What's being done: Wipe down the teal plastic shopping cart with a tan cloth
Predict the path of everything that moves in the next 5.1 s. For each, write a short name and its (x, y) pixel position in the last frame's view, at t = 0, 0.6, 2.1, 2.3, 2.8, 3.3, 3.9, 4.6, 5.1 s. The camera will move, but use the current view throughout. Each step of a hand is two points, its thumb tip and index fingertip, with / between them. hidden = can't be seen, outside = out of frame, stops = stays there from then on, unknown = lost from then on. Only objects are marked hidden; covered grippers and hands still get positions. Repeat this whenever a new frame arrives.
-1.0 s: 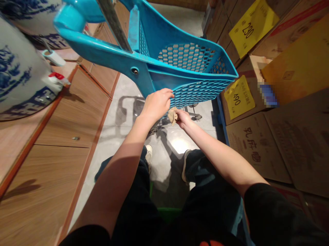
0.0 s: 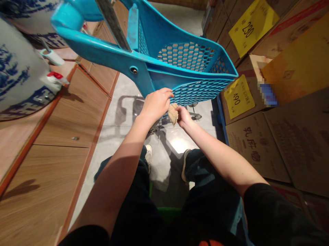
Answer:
tan cloth: (173, 113) (172, 110) (178, 115) (177, 110) (176, 112) (177, 112) (176, 109) (176, 104) (178, 100)
right hand: (173, 109)/(174, 108) (171, 106)/(173, 106) (174, 109)/(178, 110) (177, 107)/(179, 106) (175, 108)/(178, 108) (174, 108)/(177, 107) (174, 105)/(177, 104) (175, 99)/(178, 98) (177, 96)/(178, 94)

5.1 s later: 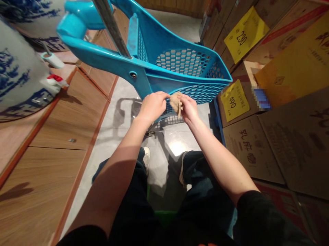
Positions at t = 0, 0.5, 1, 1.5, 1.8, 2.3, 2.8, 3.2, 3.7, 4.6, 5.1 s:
tan cloth: (176, 103) (177, 102) (177, 101) (176, 106) (174, 101) (170, 102) (175, 96) (172, 102) (176, 102) (177, 107) (182, 99)
left hand: (162, 100)/(171, 98) (162, 101)/(171, 98) (162, 100)/(170, 98) (163, 101)/(170, 98) (163, 101)/(171, 98) (163, 100)/(170, 99) (162, 101)/(171, 99) (162, 101)/(170, 99) (162, 101)/(170, 98) (163, 101)/(171, 99) (167, 95)/(181, 78)
right hand: (175, 99)/(176, 97) (177, 97)/(178, 94) (176, 94)/(177, 94) (177, 104)/(174, 104) (176, 102)/(172, 100) (173, 103)/(169, 101) (177, 101)/(173, 98) (176, 102)/(173, 102) (177, 101)/(175, 101) (177, 101)/(177, 101) (182, 100)/(183, 99)

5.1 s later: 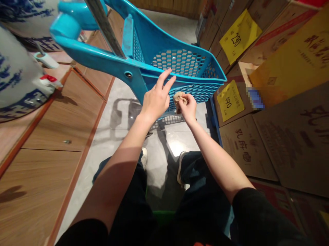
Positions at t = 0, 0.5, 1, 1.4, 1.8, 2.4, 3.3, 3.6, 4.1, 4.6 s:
tan cloth: (178, 100) (177, 98) (174, 103) (167, 111) (168, 111) (168, 105) (162, 110) (167, 96) (166, 99) (166, 99)
teal plastic shopping cart: (156, 69) (154, 69) (149, 72) (146, 72) stops
left hand: (163, 95)/(176, 79) (162, 91)/(171, 71) (157, 93)/(166, 75) (153, 96)/(161, 76) (153, 95)/(162, 74) (154, 97)/(163, 73) (152, 97)/(163, 73) (154, 95)/(164, 73) stops
right hand: (179, 100)/(179, 99) (177, 97)/(178, 96) (174, 99)/(176, 99) (167, 103)/(169, 105) (167, 107)/(169, 107) (167, 99)/(167, 98) (163, 114)/(158, 112) (166, 103)/(162, 97) (167, 106)/(163, 102) (168, 104)/(165, 99)

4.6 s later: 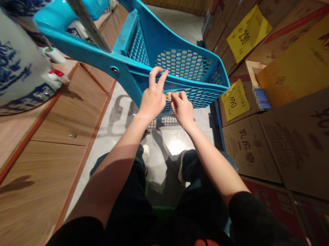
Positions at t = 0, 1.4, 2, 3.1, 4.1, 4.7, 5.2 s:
tan cloth: (171, 96) (174, 96) (176, 104) (176, 106) (176, 112) stops
teal plastic shopping cart: (152, 68) (152, 67) (156, 66) stops
left hand: (160, 91)/(169, 71) (160, 93)/(170, 72) (164, 102)/(172, 96) (166, 103)/(171, 102) stops
right hand: (172, 101)/(169, 96) (174, 101)/(171, 100) (177, 108)/(174, 106) (179, 108)/(174, 106) (176, 109)/(177, 108) (175, 109)/(177, 108) unknown

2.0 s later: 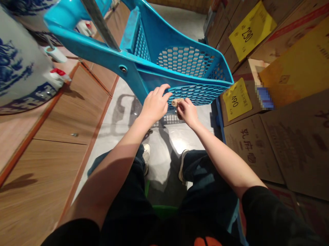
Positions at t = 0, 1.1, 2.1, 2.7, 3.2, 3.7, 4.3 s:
tan cloth: (177, 104) (177, 106) (176, 111) (176, 112) (176, 111) (176, 110) hidden

